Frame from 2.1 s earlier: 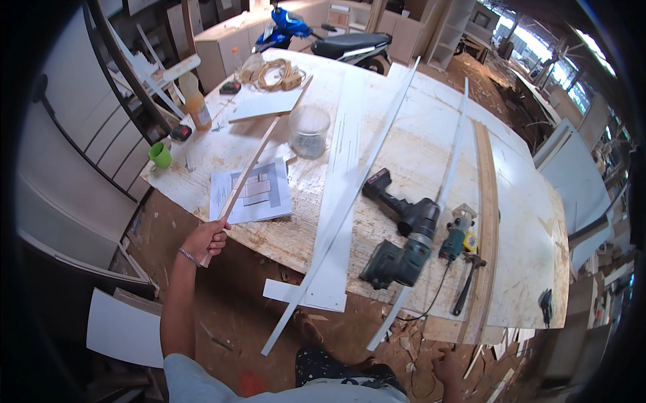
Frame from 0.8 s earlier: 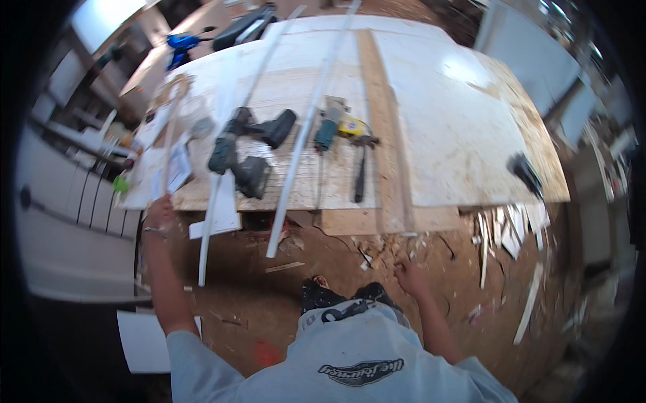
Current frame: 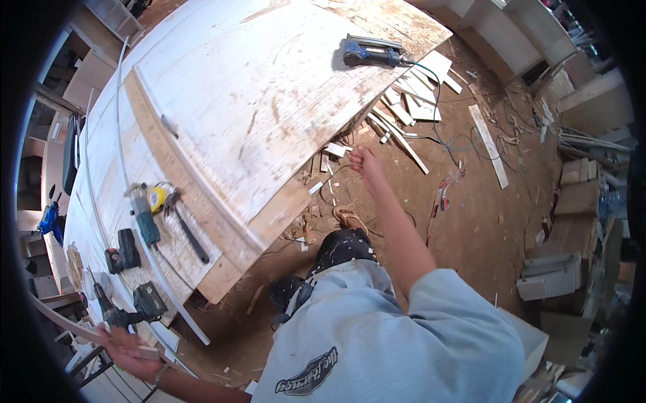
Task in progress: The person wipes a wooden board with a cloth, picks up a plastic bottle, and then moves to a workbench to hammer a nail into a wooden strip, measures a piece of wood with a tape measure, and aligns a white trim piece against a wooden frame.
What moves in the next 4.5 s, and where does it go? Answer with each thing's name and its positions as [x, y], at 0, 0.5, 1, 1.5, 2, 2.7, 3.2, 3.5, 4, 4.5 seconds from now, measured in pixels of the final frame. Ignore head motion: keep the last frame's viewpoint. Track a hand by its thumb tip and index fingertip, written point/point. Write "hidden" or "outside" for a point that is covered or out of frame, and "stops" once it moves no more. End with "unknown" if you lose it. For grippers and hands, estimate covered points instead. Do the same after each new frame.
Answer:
long wooden trim strip with a white face: [53, 315] [107, 165] [278, 186] [291, 223] [266, 239] [266, 239] [268, 236] [269, 238] [263, 235] [250, 224]
left hand: [102, 334]/[102, 321] [262, 274]/[265, 274] [381, 303]/[379, 308] [412, 326]/[406, 326] [401, 338]/[396, 340] [374, 324]/[369, 330] [370, 320]/[364, 325] [368, 319]/[358, 324] [359, 314]/[356, 317] [345, 309]/[354, 311]
right hand: [358, 149]/[355, 147] [364, 107]/[354, 105] [368, 99]/[356, 101] [297, 183]/[291, 179] [244, 218]/[235, 199] [241, 210]/[235, 192] [241, 208]/[234, 191] [240, 206]/[232, 191] [234, 204]/[226, 188] [225, 194]/[218, 181]

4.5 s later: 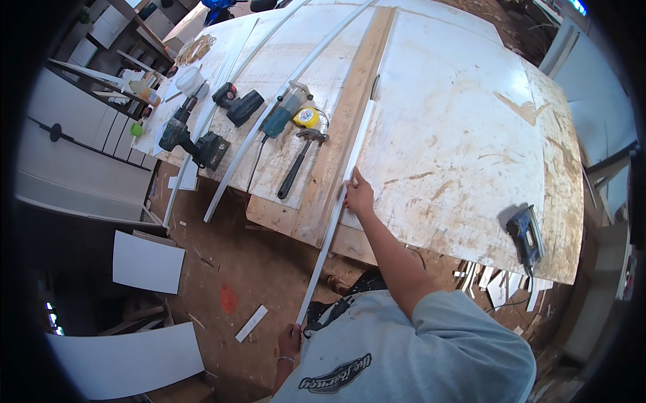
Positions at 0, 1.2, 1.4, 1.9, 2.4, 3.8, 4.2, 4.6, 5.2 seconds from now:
long wooden trim strip with a white face: [334, 218] [336, 214] [340, 213] [343, 199] [352, 180] [354, 160] [361, 137] [360, 144] [360, 144]
left hand: [298, 325]/[299, 332] [303, 311]/[304, 316] [304, 310]/[305, 315] [308, 296]/[309, 303] [314, 283]/[315, 293] [320, 266]/[320, 275] [325, 251]/[313, 257] [324, 267]/[315, 270] [317, 269]/[318, 281]
right hand: [348, 183]/[355, 168] [342, 200]/[351, 187] [340, 208]/[350, 193] [345, 191]/[355, 176] [353, 176]/[362, 163] [338, 213]/[350, 196] [342, 198]/[353, 180] [346, 186]/[356, 169] [349, 179]/[359, 163]

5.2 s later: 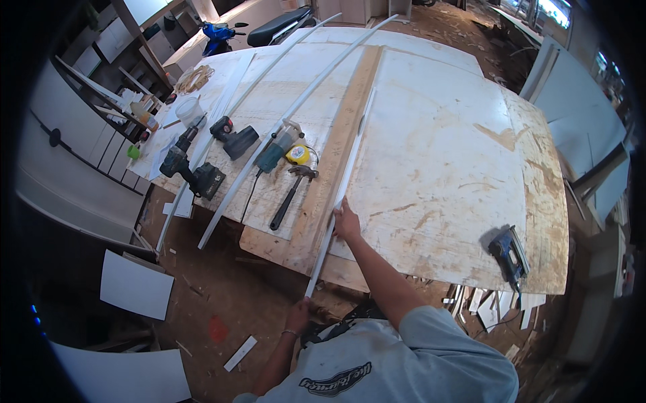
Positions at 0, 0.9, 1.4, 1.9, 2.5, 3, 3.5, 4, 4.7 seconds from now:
long wooden trim strip with a white face: [345, 179] [349, 174] [353, 166] [350, 165] [345, 169] [348, 168] [351, 160] [353, 153] [357, 142]
left hand: [307, 297]/[308, 310] [314, 282]/[306, 288] [313, 282]/[303, 282] [311, 288]/[316, 298] [310, 283]/[313, 294] [308, 289]/[316, 296] [314, 278]/[318, 287] [324, 263]/[324, 251] [327, 244]/[328, 227]
right hand: [335, 213]/[345, 198] [328, 242]/[339, 223] [329, 227]/[339, 210] [333, 217]/[344, 202] [320, 249]/[332, 234] [324, 246]/[334, 229] [329, 236]/[337, 221] [330, 228]/[340, 214] [333, 219]/[343, 205]

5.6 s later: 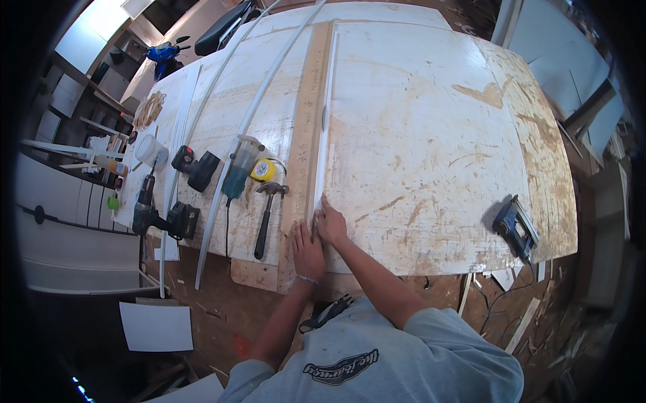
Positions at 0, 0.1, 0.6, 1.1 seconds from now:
long wooden trim strip with a white face: [324, 133] [324, 130] [325, 116] [336, 103]
left hand: [318, 243]/[314, 224] [316, 240]/[313, 221] [318, 218]/[307, 202] [321, 211]/[316, 193]
right hand: [317, 212]/[325, 194] [316, 209]/[324, 191] [318, 192]/[326, 176] [334, 204]/[339, 189]

